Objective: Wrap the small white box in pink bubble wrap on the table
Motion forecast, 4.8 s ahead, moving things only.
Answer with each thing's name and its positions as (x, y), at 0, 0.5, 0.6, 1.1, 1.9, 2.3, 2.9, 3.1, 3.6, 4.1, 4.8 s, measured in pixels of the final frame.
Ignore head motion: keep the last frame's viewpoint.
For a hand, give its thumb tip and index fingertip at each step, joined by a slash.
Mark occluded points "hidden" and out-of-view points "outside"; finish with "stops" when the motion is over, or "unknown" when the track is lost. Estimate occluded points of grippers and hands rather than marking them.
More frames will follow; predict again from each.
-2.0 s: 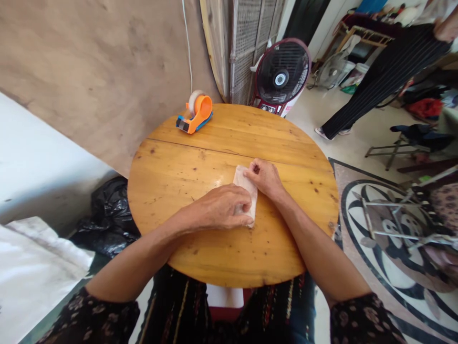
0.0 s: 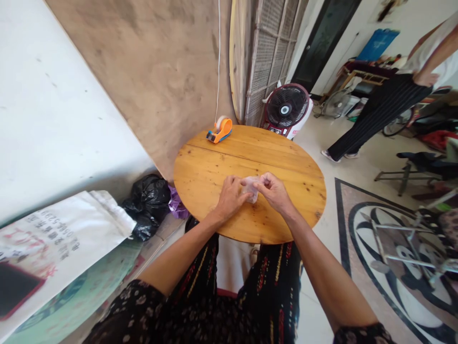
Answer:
small white box: hidden (251, 191) (251, 192) (253, 191) (255, 192) (255, 193) (252, 194) (251, 194) (252, 189) (253, 174) (250, 175)
pink bubble wrap: (250, 188) (251, 192) (251, 193) (252, 194) (254, 194) (254, 195) (251, 196) (250, 195) (251, 189) (252, 174) (250, 174)
left hand: (250, 193)/(247, 186) (249, 193)/(250, 185) (250, 193)/(250, 187) (245, 195)/(249, 192) (247, 194)/(251, 193) (249, 195)/(250, 196) (244, 198)/(250, 196) (241, 200)/(249, 197) (246, 193)/(254, 188) (250, 174)/(254, 170) (252, 173)/(252, 170)
right hand: (254, 183)/(262, 187) (255, 192)/(259, 194) (256, 193)/(258, 193) (258, 200)/(253, 196) (261, 202)/(256, 201) (266, 205)/(261, 203) (255, 203)/(252, 206) (256, 206)/(251, 207) (259, 195)/(253, 193) (255, 182)/(258, 172) (253, 175)/(252, 170)

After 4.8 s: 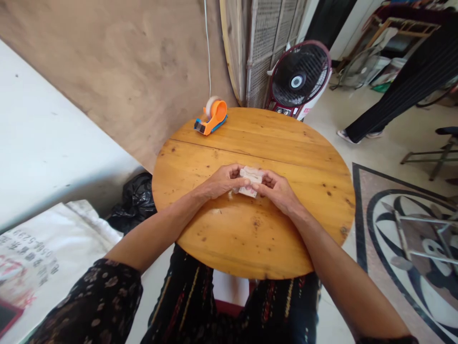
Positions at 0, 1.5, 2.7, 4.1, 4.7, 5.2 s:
small white box: (250, 183) (253, 193) (249, 193) (250, 184) (245, 184) (245, 185)
pink bubble wrap: (249, 182) (252, 192) (247, 192) (248, 183) (243, 185) (243, 187)
left hand: (252, 183)/(252, 174) (255, 196)/(258, 188) (254, 187)/(254, 182) (250, 178)/(251, 176) (241, 175)/(243, 172) (240, 178)/(243, 171)
right hand: (253, 186)/(253, 175) (262, 176)/(260, 179) (256, 187)/(250, 186) (252, 191)/(254, 175) (246, 195)/(249, 174) (251, 197)/(257, 167)

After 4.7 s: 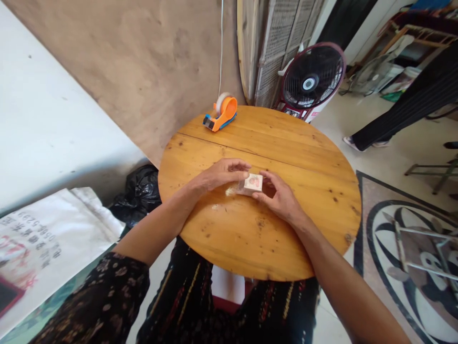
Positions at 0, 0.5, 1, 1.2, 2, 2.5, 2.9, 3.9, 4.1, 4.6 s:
left hand: (251, 175)/(252, 171) (249, 178)/(251, 170) (243, 195)/(253, 174) (247, 194)/(255, 181) (241, 192)/(240, 191) (242, 192)/(245, 188) (242, 191)/(254, 181) (242, 191)/(254, 180) stops
right hand: (253, 195)/(258, 174) (258, 197)/(266, 168) (263, 196)/(264, 172) (264, 195)/(265, 172) (265, 198)/(261, 182) (265, 200)/(263, 181) (261, 202)/(260, 183) (259, 201)/(262, 180) (260, 200)/(261, 184) (257, 204)/(266, 170)

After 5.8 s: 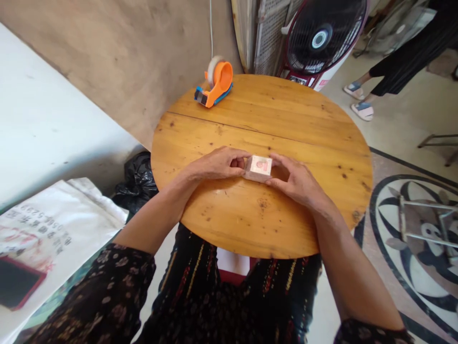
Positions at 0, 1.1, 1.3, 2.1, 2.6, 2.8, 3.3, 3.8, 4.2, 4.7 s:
left hand: (241, 173)/(251, 169) (252, 181)/(265, 158) (253, 184)/(263, 144) (247, 176)/(253, 161) (246, 175)/(254, 159) (246, 175)/(254, 157) (245, 173)/(254, 158) (243, 172)/(255, 158) (245, 165)/(256, 154) (252, 167)/(260, 156)
right hand: (267, 180)/(267, 153) (261, 185)/(267, 150) (262, 184)/(267, 150) (266, 182)/(270, 150) (264, 181)/(269, 150) (264, 181)/(269, 149) (265, 181)/(271, 148) (266, 183)/(271, 150) (286, 162)/(281, 161) (279, 153)/(274, 155)

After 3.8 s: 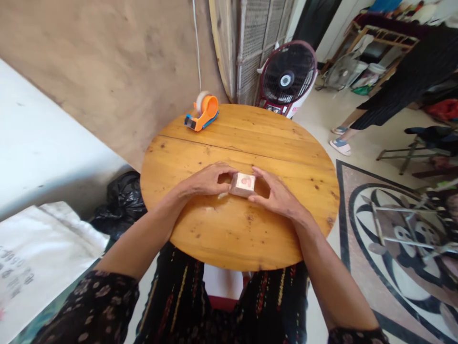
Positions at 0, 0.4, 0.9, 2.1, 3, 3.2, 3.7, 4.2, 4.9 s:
left hand: (229, 187)/(240, 175) (230, 181)/(240, 171) (236, 183)/(243, 173) (238, 187)/(244, 176) (239, 189)/(244, 176) (239, 189)/(245, 176) (239, 189)/(244, 175) (240, 189)/(244, 176) (242, 193)/(247, 166)
right hand: (250, 197)/(252, 167) (264, 177)/(261, 176) (257, 170)/(254, 172) (247, 181)/(245, 179) (252, 175)/(249, 177) (252, 178)/(247, 178) (253, 177)/(249, 175) (246, 177)/(247, 182) (255, 166)/(254, 171)

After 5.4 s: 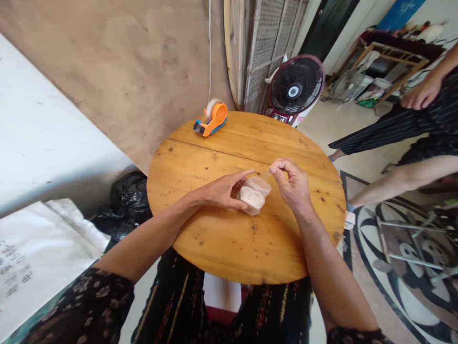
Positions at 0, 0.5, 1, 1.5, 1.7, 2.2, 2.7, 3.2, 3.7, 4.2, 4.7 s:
small white box: (251, 199) (246, 208) (246, 206) (244, 204) (244, 204) (245, 205) (244, 194) stops
pink bubble wrap: (254, 195) (252, 195) (252, 190) (248, 188) (248, 188) (247, 194) (253, 182) (252, 190) (249, 191) (248, 191) (248, 184)
left hand: (249, 210)/(257, 171) (247, 187)/(255, 170) (246, 185)/(247, 188) (243, 179)/(235, 187) (243, 178)/(233, 186) (247, 183)/(241, 188) (235, 173)/(231, 180) (245, 194)/(242, 184) (229, 183)/(234, 179) (227, 180)/(223, 182) (217, 176)/(215, 179)
right hand: (272, 167)/(272, 173) (272, 155)/(272, 162) (271, 144)/(270, 151) (279, 176)/(278, 178) (260, 191)/(257, 194) (244, 188)/(249, 189) (275, 182)/(277, 191) (277, 187)/(274, 190) (277, 185)/(274, 189) (269, 180)/(266, 179) (270, 177)/(273, 186)

